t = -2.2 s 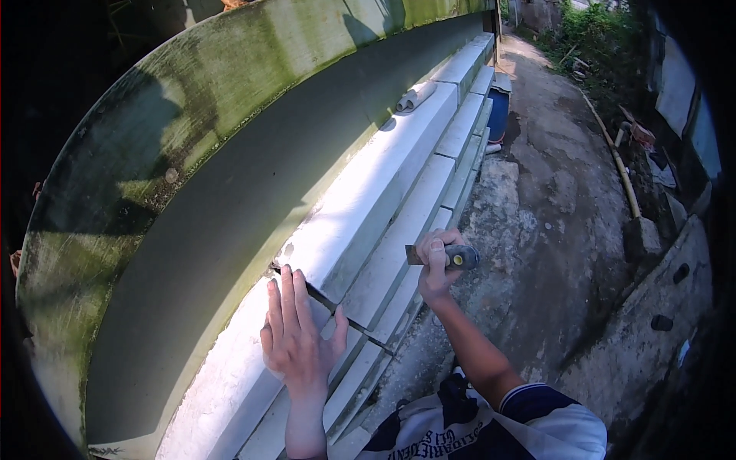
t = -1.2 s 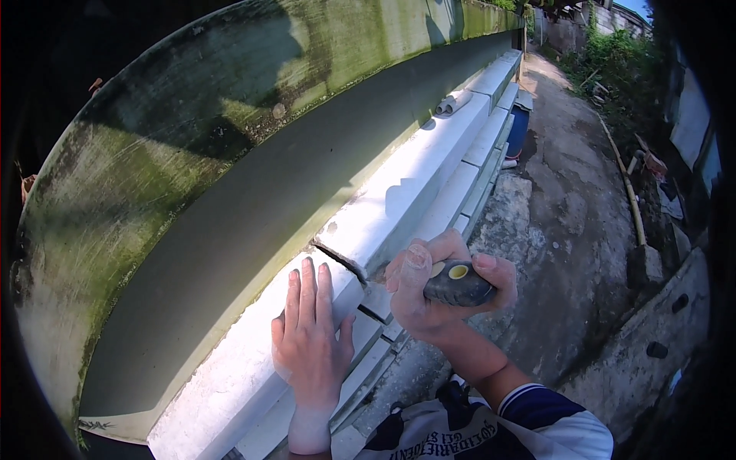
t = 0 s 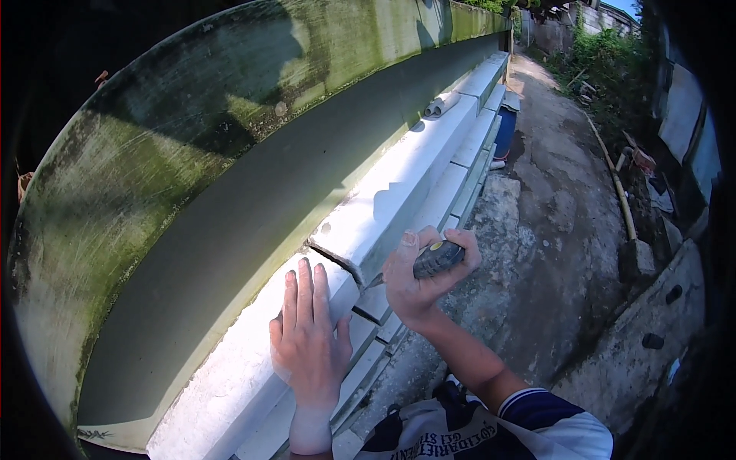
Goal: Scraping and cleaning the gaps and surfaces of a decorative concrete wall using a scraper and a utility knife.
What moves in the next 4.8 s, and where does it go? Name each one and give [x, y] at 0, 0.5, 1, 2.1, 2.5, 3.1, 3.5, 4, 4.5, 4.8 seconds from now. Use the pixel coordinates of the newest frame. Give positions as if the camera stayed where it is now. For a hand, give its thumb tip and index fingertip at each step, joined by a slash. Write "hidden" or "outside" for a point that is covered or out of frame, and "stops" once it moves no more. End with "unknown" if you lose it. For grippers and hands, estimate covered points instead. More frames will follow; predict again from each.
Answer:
scraper with black and yellow handle: [421, 264] [433, 298] [430, 284] [433, 280] [435, 290] [450, 284] [435, 266] [423, 258] [426, 272] [428, 272]
right hand: [398, 238]/[440, 236] [396, 275]/[432, 272] [416, 261]/[463, 270] [410, 251]/[460, 254] [414, 258]/[465, 264] [398, 266]/[447, 250] [398, 216]/[439, 216] [393, 225]/[442, 230] [405, 234]/[459, 246] [392, 231]/[449, 234]

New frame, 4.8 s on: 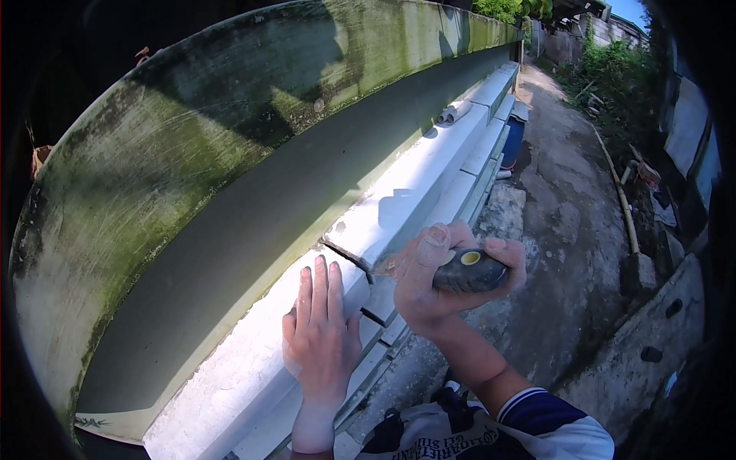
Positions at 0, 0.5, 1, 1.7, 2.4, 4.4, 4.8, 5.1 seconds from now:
scraper with black and yellow handle: [443, 269] [442, 264] [429, 288] [432, 292] [439, 282] [475, 321] [488, 327] [440, 354]
left hand: [351, 321]/[332, 268] [350, 323]/[330, 268] [350, 321]/[330, 269] [351, 319]/[333, 268] [351, 318]/[333, 267] [352, 287]/[360, 283] [384, 329]/[397, 321] [401, 332]/[395, 314]
right hand: [409, 230]/[464, 234] [413, 232]/[456, 235] [455, 298]/[430, 276] [429, 288]/[408, 271] [442, 250]/[442, 260] [466, 313]/[468, 311] [470, 316]/[478, 317] [416, 346]/[428, 352]

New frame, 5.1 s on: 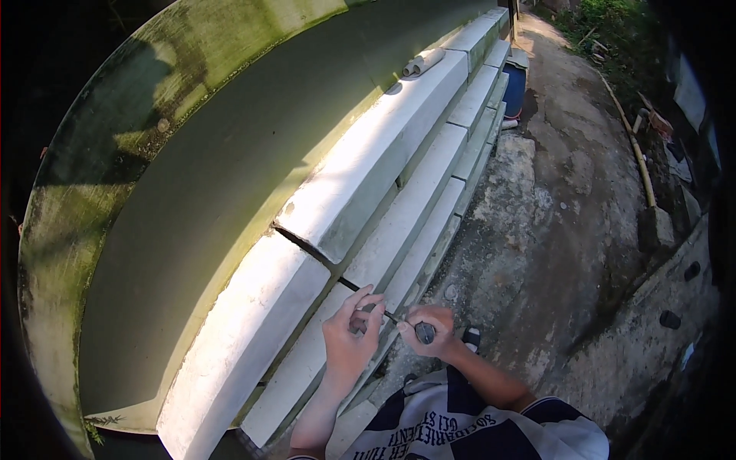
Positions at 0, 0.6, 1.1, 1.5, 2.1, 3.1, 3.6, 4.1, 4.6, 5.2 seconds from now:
scraper with black and yellow handle: [423, 331] [432, 332] [458, 313] [420, 319] [350, 307] [385, 251] [419, 275] [383, 323] [371, 320] [357, 329]
left hand: [377, 308]/[371, 290] [334, 261]/[341, 260] [362, 314]/[365, 305] [260, 318]/[259, 306] [251, 293]/[251, 281] stops
right hand: [397, 322]/[410, 329] [412, 332]/[423, 327] [459, 292]/[461, 293] [396, 324]/[412, 323] [322, 346]/[346, 346] [350, 280]/[376, 288] [410, 301]/[419, 275] [379, 349]/[383, 334] [365, 343]/[369, 338] [336, 363]/[361, 356]

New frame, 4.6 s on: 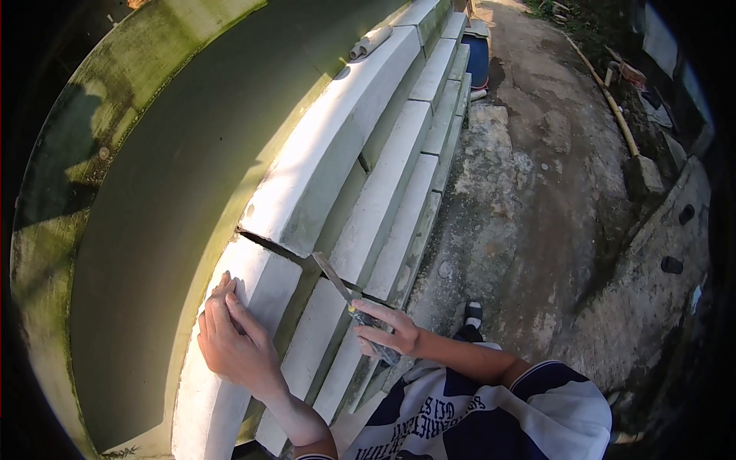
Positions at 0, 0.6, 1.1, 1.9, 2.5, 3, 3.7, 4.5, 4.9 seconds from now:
scraper with black and yellow handle: [355, 309] [342, 321] [338, 311] [340, 313] [344, 307] [344, 294] [348, 273] [348, 271] [404, 219]
right hand: [354, 334]/[355, 328] [327, 359]/[351, 348] [325, 345]/[347, 335] [325, 347]/[346, 335] [327, 338]/[348, 326] [326, 339]/[347, 324] [325, 327]/[348, 315] [329, 325]/[353, 313] [414, 225]/[402, 223]

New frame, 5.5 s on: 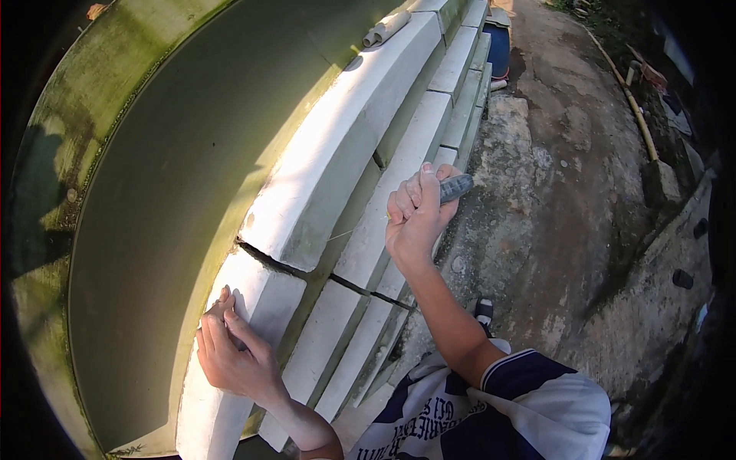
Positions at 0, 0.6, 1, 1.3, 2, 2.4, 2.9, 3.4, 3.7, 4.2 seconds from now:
scraper with black and yellow handle: [403, 210] [395, 210] [385, 214] [382, 221] [397, 236] [373, 284] [343, 310] [344, 325] [345, 324] [355, 287]
right hand: [426, 165]/[436, 180] [406, 167]/[419, 180] [402, 168]/[415, 179] [396, 173]/[410, 184] [396, 227]/[397, 238] [352, 332]/[375, 326] [324, 359]/[360, 354] [323, 364]/[357, 358] [327, 363]/[359, 359] [333, 339]/[361, 339]

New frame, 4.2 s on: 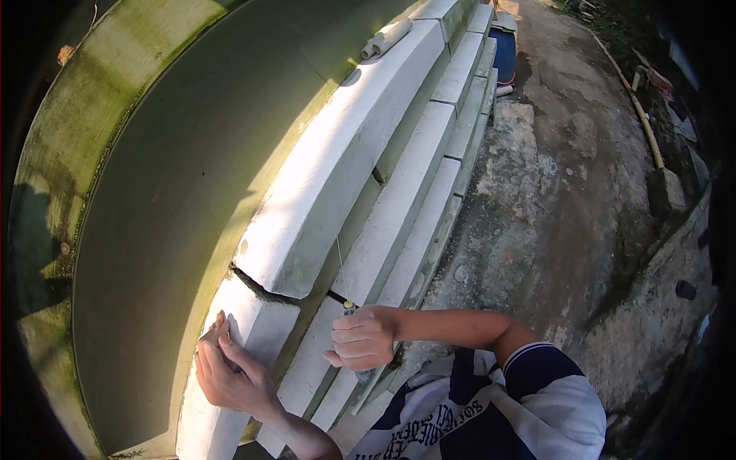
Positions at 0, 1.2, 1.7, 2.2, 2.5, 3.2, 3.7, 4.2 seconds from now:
scraper with black and yellow handle: [351, 310] [347, 323] [356, 286] [386, 267] [398, 312] [405, 329] [401, 337] [351, 293]
left hand: [218, 338]/[224, 326] [220, 338]/[224, 327] [217, 340]/[222, 327] [219, 337]/[224, 326] [226, 347]/[230, 336] [401, 329]/[403, 316] [322, 392]/[316, 384] [236, 381]/[213, 366]
right hand: [328, 361]/[356, 361] [328, 363]/[354, 362] [329, 335]/[361, 337] [354, 283]/[377, 291] [379, 316]/[392, 312] [425, 346]/[425, 333] [391, 347]/[401, 310] [338, 308]/[354, 258]

